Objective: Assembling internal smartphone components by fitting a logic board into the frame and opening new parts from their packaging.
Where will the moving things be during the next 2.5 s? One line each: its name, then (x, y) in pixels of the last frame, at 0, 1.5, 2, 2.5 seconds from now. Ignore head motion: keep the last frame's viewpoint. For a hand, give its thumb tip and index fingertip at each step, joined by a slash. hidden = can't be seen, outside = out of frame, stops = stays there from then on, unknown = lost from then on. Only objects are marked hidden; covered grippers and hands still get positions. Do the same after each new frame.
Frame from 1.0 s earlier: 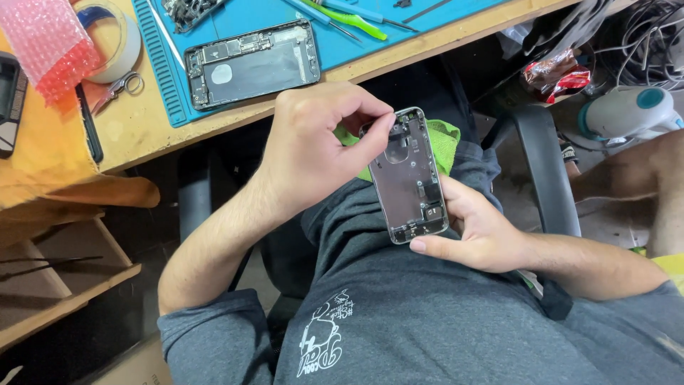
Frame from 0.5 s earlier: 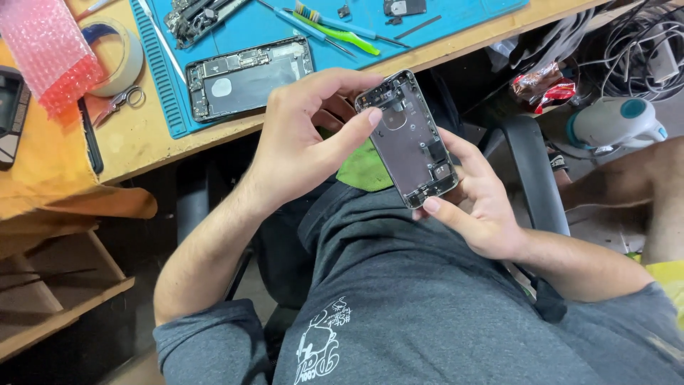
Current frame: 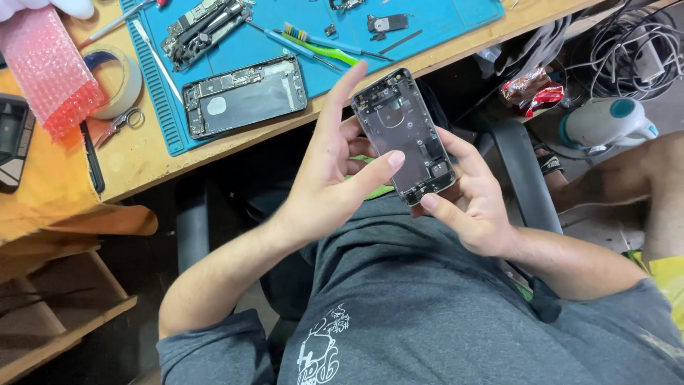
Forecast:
silver smartphone housing frame: (404, 137) (362, 133) (344, 123) (272, 88)
left hand: (399, 160)/(365, 73) (383, 129)/(384, 83) (361, 107)/(376, 76) (288, 82)/(272, 9)
right hand: (425, 200)/(436, 131) (387, 231)/(405, 227) (388, 220)/(396, 213) (350, 79)/(360, 75)

